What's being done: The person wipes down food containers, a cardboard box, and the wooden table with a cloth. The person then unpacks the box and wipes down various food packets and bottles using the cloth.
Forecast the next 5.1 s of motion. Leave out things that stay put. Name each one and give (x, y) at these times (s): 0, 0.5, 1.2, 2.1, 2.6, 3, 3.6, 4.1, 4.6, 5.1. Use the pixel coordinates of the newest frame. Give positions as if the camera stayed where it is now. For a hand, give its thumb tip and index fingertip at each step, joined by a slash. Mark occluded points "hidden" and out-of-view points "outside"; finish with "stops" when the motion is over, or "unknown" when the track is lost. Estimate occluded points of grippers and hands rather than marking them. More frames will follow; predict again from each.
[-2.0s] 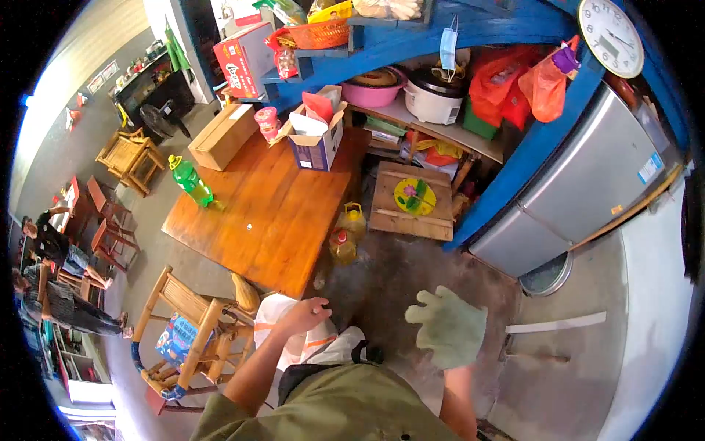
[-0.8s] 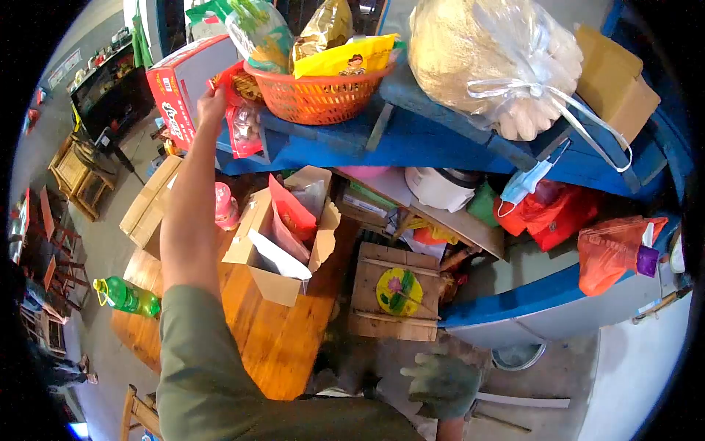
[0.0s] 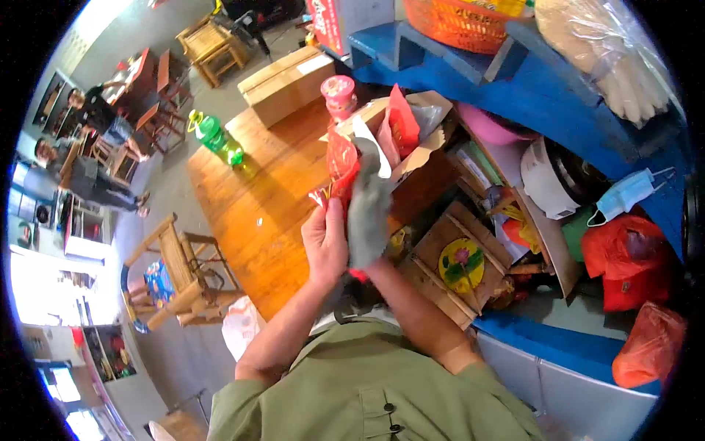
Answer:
grey-green cloth: (369, 207) (400, 246) (408, 208) (353, 256) (344, 275) (337, 290) (375, 263) (381, 247) (386, 231) (403, 193)
red bag of dried longan: (342, 171) (334, 218) (325, 219) (290, 265) (340, 235) (307, 194) (335, 213) (321, 209) (324, 220) (333, 217)
left hand: (337, 202)/(353, 208) (275, 194)/(302, 178) (300, 241)/(305, 239) (274, 263)/(284, 253) (308, 215)/(318, 209) (266, 189)/(281, 189) (327, 282)/(318, 244) (286, 252)/(299, 218) (306, 251)/(306, 235) (305, 254)/(309, 236)
right hand: (346, 198)/(354, 185) (396, 202)/(377, 195) (402, 178)/(400, 168) (351, 253)/(355, 236) (362, 224)/(355, 215) (327, 262)/(322, 242) (372, 224)/(353, 213) (328, 221)/(310, 213) (365, 210)/(369, 204) (393, 186)/(389, 176)

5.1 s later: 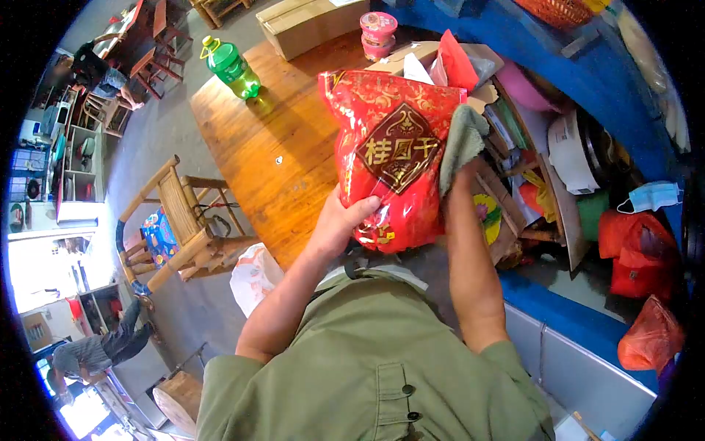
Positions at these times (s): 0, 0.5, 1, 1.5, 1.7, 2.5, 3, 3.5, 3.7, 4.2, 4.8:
grey-green cloth: (463, 141) (439, 177) (373, 205) (377, 152) (394, 149) (378, 148) (405, 135) (410, 119) (422, 121) (322, 181) (335, 178)
red bag of dried longan: (394, 157) (323, 106) (341, 111) (377, 104) (394, 127) (360, 154) (374, 181) (368, 173) (371, 172) (356, 222) (337, 206)
left hand: (376, 197)/(373, 177) (352, 173)/(344, 152) (352, 155)/(342, 144) (357, 170)/(339, 143) (363, 190)/(354, 151) (355, 196)/(362, 190) (341, 208)/(355, 199) (343, 204)/(350, 194) (337, 204)/(344, 194) (329, 226)/(336, 206) (323, 193)/(327, 189)
right hand: (453, 132)/(448, 121) (453, 135)/(418, 126) (376, 170)/(356, 165) (350, 166)/(359, 147) (392, 137)/(396, 130) (380, 152)/(376, 133) (401, 141)/(401, 129) (416, 108)/(413, 100) (429, 106)/(430, 100) (336, 200)/(342, 186) (323, 192)/(337, 181)

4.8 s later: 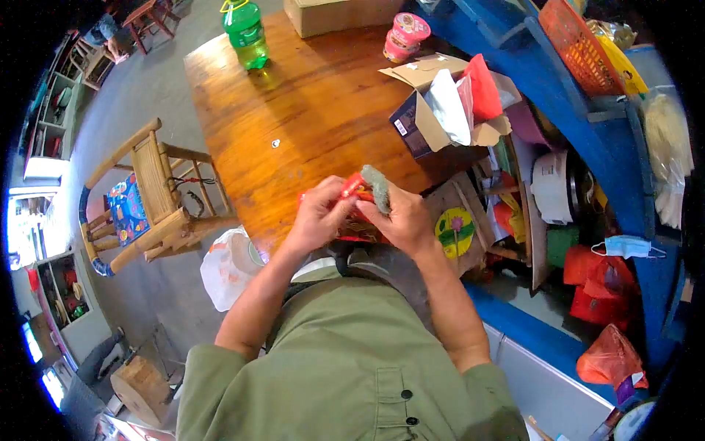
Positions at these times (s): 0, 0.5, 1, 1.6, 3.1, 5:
grey-green cloth: (376, 187) (375, 198) (420, 151) (436, 203) (540, 224) (573, 144)
red bag of dried longan: (350, 209) (324, 196) (314, 148) (317, 154) (409, 137) (409, 137)
orange plastic basket: (578, 50) (578, 50) (578, 50) (578, 50) (578, 50) (494, 72)
brown and gold food bag: (611, 33) (611, 33) (611, 33) (611, 33) (611, 33) outside
yellow food packet: (622, 66) (622, 66) (622, 66) (622, 66) (622, 66) (495, 100)
left hand: (353, 199)/(356, 194) (295, 166)/(303, 165) (274, 154)/(278, 150) (309, 183)/(306, 176) (450, 66)/(439, 58) (403, 48)/(414, 52)
right hand: (362, 201)/(374, 190) (370, 216)/(386, 212) (425, 156)/(426, 147) (444, 204)/(441, 198) (554, 235)/(549, 213) (554, 128)/(568, 106)

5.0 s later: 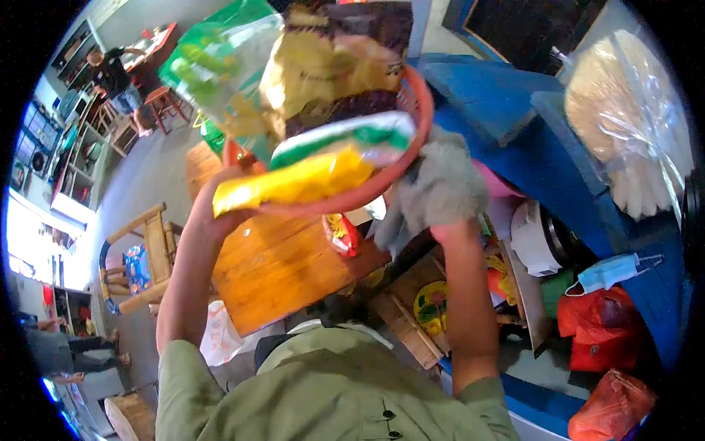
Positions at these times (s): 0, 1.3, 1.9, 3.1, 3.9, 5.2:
grey-green cloth: (438, 185) (330, 264) (322, 246) (323, 263) (339, 260) hidden
orange plastic basket: (336, 149) (251, 229) stops
brown and gold food bag: (336, 68) (270, 232) (263, 220) (264, 212) (319, 220) (368, 238)
white vermicelli packet: (344, 137) (275, 255) stops
green food bag: (226, 75) (198, 231) stops
yellow food packet: (295, 182) (257, 282) stops
left hand: (236, 166)/(256, 162) (245, 297)/(245, 299) (250, 237)/(251, 231) (223, 210)/(224, 201) (290, 274)/(294, 252) (307, 319)/(274, 229)
right hand: (404, 177)/(416, 146) (340, 251)/(329, 248) (301, 248)/(306, 231) (308, 217)/(305, 208) (325, 218)/(309, 209) (328, 231)/(326, 222)

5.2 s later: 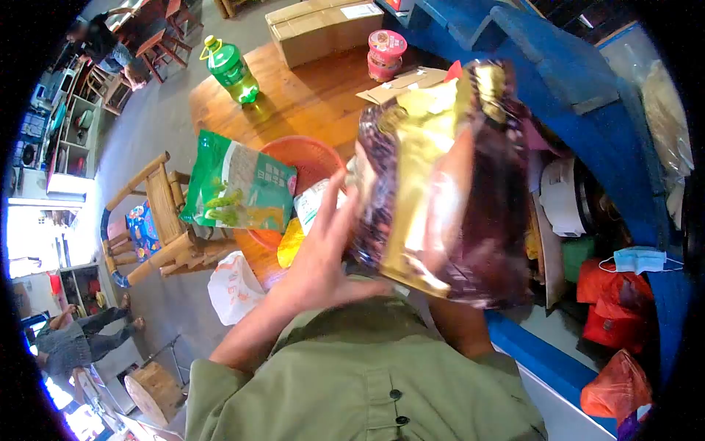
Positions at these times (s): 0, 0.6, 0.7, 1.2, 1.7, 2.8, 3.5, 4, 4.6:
grey-green cloth: hidden (363, 157) (375, 137) (398, 104) (483, 97) (402, 186) (453, 238) (496, 233) (429, 232)
brown and gold food bag: (443, 187) (296, 135) (313, 165) (323, 201) (362, 194) (283, 171) (344, 124) (355, 120) (351, 102)
left hand: (385, 290)/(350, 178) (325, 223)/(329, 183) (330, 237)/(333, 185) (303, 261)/(317, 200) (296, 215)/(308, 198) (221, 178)/(233, 175) (329, 130)/(335, 126) (370, 153)/(358, 134) (302, 221)/(309, 196)
right hand: (399, 177)/(393, 166) (347, 173)/(345, 164) (355, 138)/(355, 129) (383, 87)/(384, 70) (464, 66)/(477, 51) (429, 189)/(411, 183) (502, 221)/(459, 202) (540, 229)/(509, 202) (484, 227)/(456, 201)

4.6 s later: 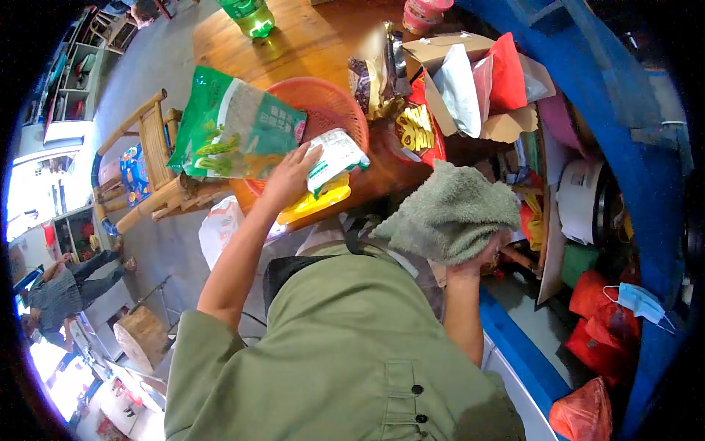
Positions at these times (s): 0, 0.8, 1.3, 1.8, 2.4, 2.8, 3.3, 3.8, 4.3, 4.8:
grey-green cloth: (452, 215) (357, 168) (410, 110) (444, 153) (448, 167) (474, 141) (440, 180) (426, 178) (474, 156) (393, 164)
white vermicelli packet: (335, 157) (358, 102) (361, 150) (397, 133) (390, 111) (397, 166) (402, 148) (365, 143) (381, 123) (353, 74)
left hand: (306, 175)/(318, 147) (351, 137)/(341, 108) (361, 158)/(351, 128) (405, 163)/(382, 127) (383, 144)/(357, 103) (382, 175)/(383, 140) (415, 209)/(380, 121) (337, 172)/(363, 126) (380, 150)/(378, 123) (366, 109)/(348, 84)
right hand: (511, 224)/(489, 188) (349, 159)/(365, 97) (414, 118)/(402, 104) (437, 155)/(426, 140) (455, 151)/(422, 125) (442, 150)/(436, 126) (408, 186)/(421, 148) (397, 176)/(395, 153) (471, 147)/(453, 126) (391, 160)/(376, 143)

